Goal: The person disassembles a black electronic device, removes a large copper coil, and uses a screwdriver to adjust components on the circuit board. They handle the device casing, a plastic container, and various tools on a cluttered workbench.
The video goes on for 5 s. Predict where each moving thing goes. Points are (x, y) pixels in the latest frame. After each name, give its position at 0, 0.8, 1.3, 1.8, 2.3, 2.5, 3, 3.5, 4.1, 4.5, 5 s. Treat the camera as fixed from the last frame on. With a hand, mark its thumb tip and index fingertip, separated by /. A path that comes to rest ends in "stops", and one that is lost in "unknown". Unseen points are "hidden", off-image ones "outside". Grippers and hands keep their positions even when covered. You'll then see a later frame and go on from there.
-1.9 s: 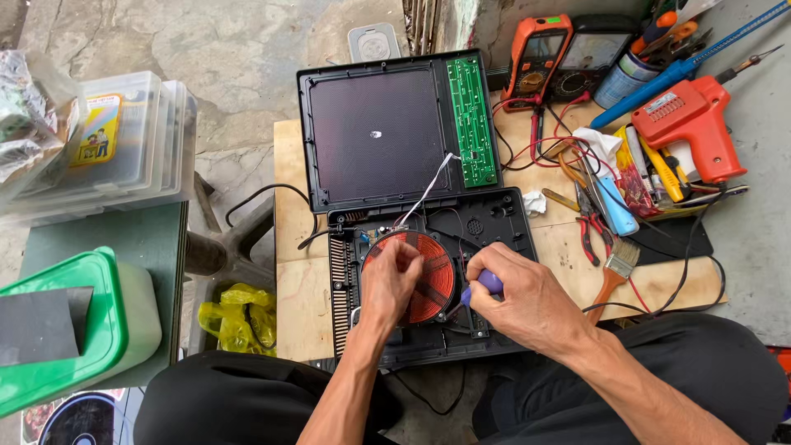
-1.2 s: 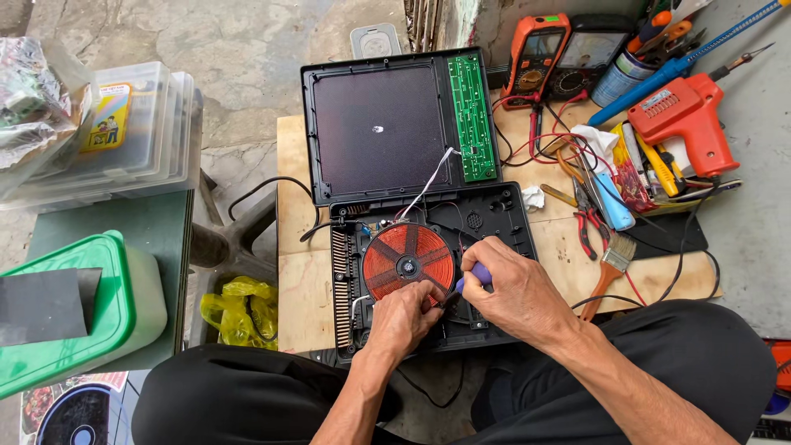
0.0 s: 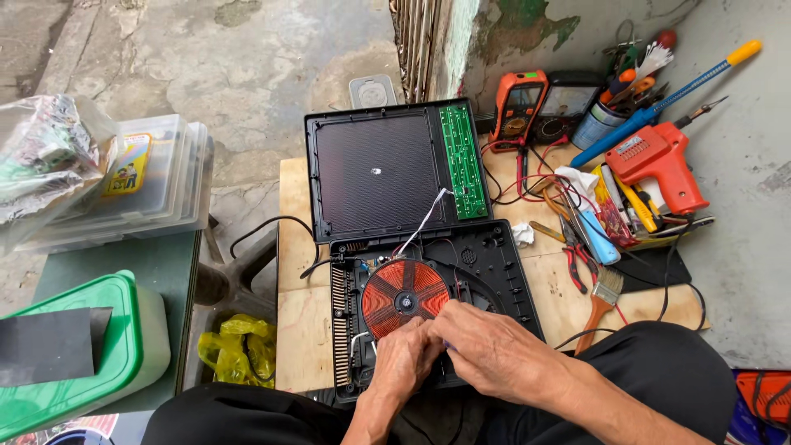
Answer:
purple-handled screwdriver: hidden hidden hidden hidden hidden hidden hidden (525, 285) (540, 240) (526, 269) (526, 269)
left hand: (441, 338)/(427, 345) (467, 276)/(468, 278) (402, 252)/(406, 241) (445, 354)/(445, 349) (441, 349)/(439, 330) (447, 344)/(442, 340) (430, 361)/(446, 337) (445, 343)/(440, 337) (391, 252)/(394, 248) (393, 259)/(399, 258) (398, 253)/(400, 256)
right hand: (450, 349)/(443, 344) (475, 360)/(448, 349) (451, 358)/(432, 350) (436, 336)/(448, 333) (449, 344)/(432, 339) (429, 347)/(429, 335) (446, 327)/(457, 331) (553, 293)/(536, 279) (521, 267)/(518, 257) (417, 259)/(415, 260) (401, 277)/(406, 253)

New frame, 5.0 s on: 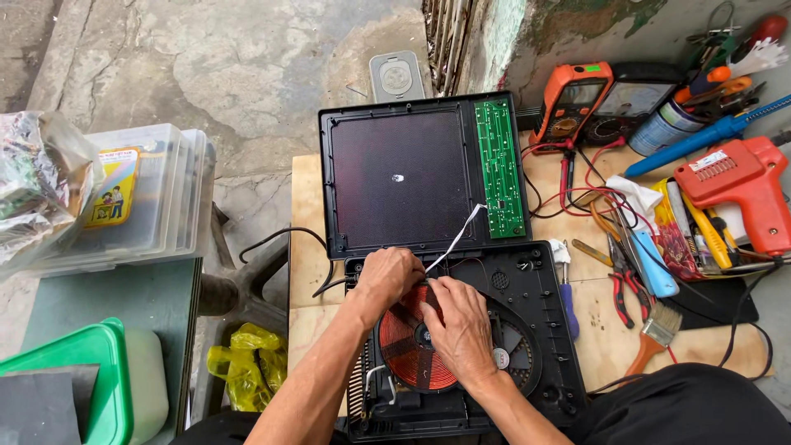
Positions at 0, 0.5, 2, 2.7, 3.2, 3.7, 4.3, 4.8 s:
clear plastic bag of circuit boards: (37, 179) (37, 179) outside outside (532, 135) (648, 195) (246, 273) outside
left hand: (421, 272)/(423, 274) (419, 274)/(420, 273) outside outside (501, 100)/(530, 62) (677, 168)/(631, 73) (200, 267)/(195, 244) outside
right hand: (425, 307)/(432, 280) (418, 310)/(430, 280) (94, 199)/(136, 153) (32, 178)/(60, 151) (612, 172)/(606, 150) (714, 241)/(688, 212) (338, 282)/(317, 249) outside

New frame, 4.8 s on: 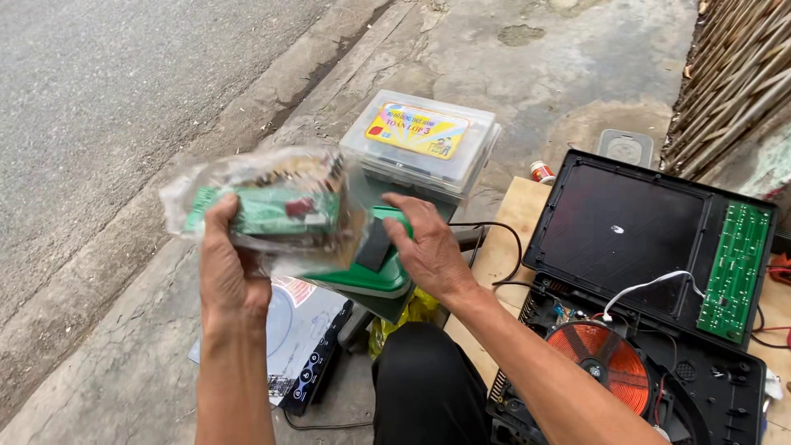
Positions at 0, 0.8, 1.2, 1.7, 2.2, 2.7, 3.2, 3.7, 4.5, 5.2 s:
black cooktop lid with green circuit board: (649, 241) (649, 241) (643, 249) (636, 254) (687, 191) (555, 94) (423, 136) stops
black cooktop base with copper coil: (630, 383) (630, 383) (630, 383) (630, 383) (630, 383) (630, 383) (630, 383) (630, 383) (630, 404) (644, 348)
clear plastic bag of circuit boards: (269, 213) (346, 238) stops
left hand: (233, 195)/(242, 195) (296, 205)/(237, 211) (557, 220)/(549, 195) (540, 224)/(532, 232) (564, 169)/(561, 173) (447, 52)/(428, 70) (336, 111)/(324, 125) (362, 82)/(344, 91) (527, 321)/(516, 334) (546, 285)/(532, 284)
right hand: (384, 222)/(383, 197) (553, 246)/(546, 232) (768, 302)/(787, 300) (745, 280)/(753, 291) outside (663, 131)/(682, 129) (503, 158)/(504, 153) (555, 166)/(544, 169) (770, 420)/(759, 419) (777, 367)/(771, 361)

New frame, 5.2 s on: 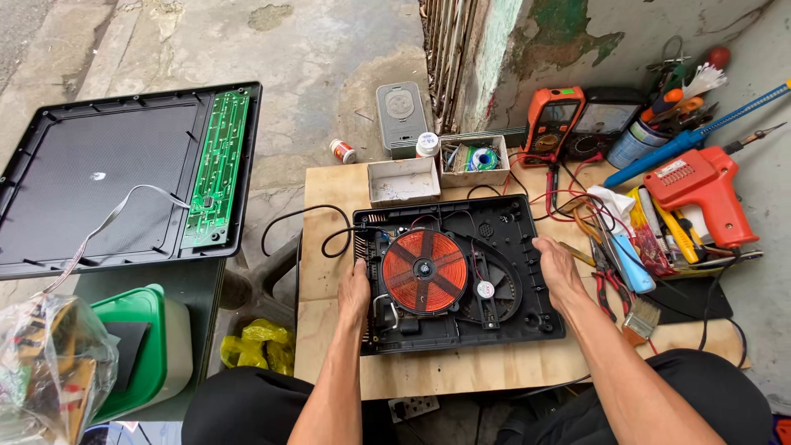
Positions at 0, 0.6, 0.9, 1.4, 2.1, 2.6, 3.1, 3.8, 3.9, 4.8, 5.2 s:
purple-handled screwdriver: hidden hidden hidden (575, 275) (415, 229) (401, 227) (401, 228) (377, 234) (378, 234) hidden hidden
left hand: (362, 263)/(358, 265) (384, 289)/(382, 284) (383, 296)/(384, 283) (380, 300)/(385, 285) (401, 270)/(389, 257) (398, 269)/(393, 254) (397, 268)/(392, 253) (396, 252)/(400, 255) (395, 251)/(397, 260) (397, 261)/(393, 258) (396, 264)/(397, 257)
right hand: (535, 239)/(536, 233) (573, 267)/(570, 268) (552, 277)/(553, 282) (577, 280)/(579, 283) (415, 231)/(421, 209) (400, 225)/(406, 205) (401, 228)/(406, 207) (397, 251)/(391, 258) (397, 251)/(390, 263) (373, 243)/(381, 242) (384, 238)/(386, 240)

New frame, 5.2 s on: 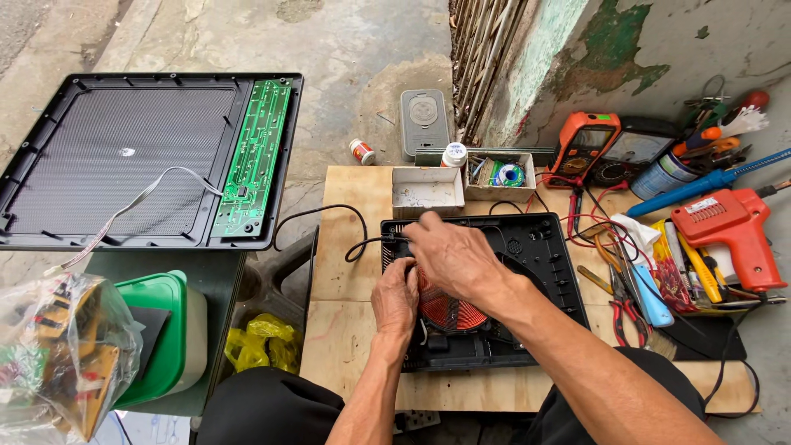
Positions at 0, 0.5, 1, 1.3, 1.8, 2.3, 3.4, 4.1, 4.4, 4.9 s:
purple-handled screwdriver: hidden (424, 253) (462, 242) (619, 258) (600, 293) (587, 295) hidden hidden hidden hidden
black cooktop lid with green circuit board: (151, 158) (151, 158) (151, 158) (151, 158) (151, 158) (151, 158) (151, 158) (176, 169) (158, 93) (409, 87)
left hand: (414, 269)/(415, 262) (414, 269)/(416, 262) (416, 268)/(416, 265) (419, 220)/(423, 217) (432, 179)/(431, 176) (534, 230)/(536, 226) (279, 175)/(283, 164) outside outside (269, 61)/(275, 66)
right hand: (414, 242)/(415, 244) (423, 255)/(412, 251) (490, 252)/(464, 234) (629, 277)/(636, 255) (600, 314)/(605, 295) (585, 319)/(592, 305) (490, 241)/(497, 224) (241, 161)/(246, 146) (264, 82)/(265, 96) (512, 58)/(493, 70)

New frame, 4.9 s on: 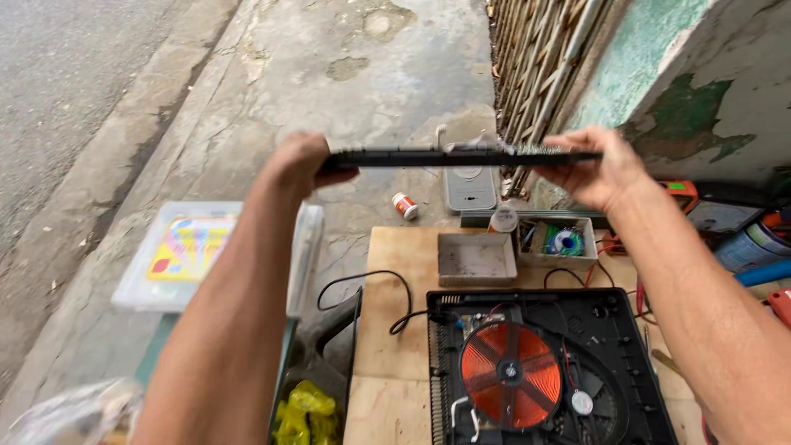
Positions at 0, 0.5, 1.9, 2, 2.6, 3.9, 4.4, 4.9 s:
black cooktop lid with green circuit board: (457, 157) (467, 196) (462, 208) stops
small red and white bottle: (405, 205) (405, 205) (405, 205) (405, 205) (405, 205) (405, 205) (411, 204) (418, 162)
left hand: (322, 148)/(328, 150) (372, 191)/(380, 198) (388, 199)/(386, 213) (387, 200)/(384, 210) (376, 222)/(369, 227) (405, 209)/(412, 203) (403, 206)/(405, 203) (419, 177)/(407, 160)
right hand: (571, 135)/(549, 144) (555, 160)/(536, 183) (538, 175)/(539, 182) (538, 179)/(542, 186) (572, 187)/(581, 188) unknown

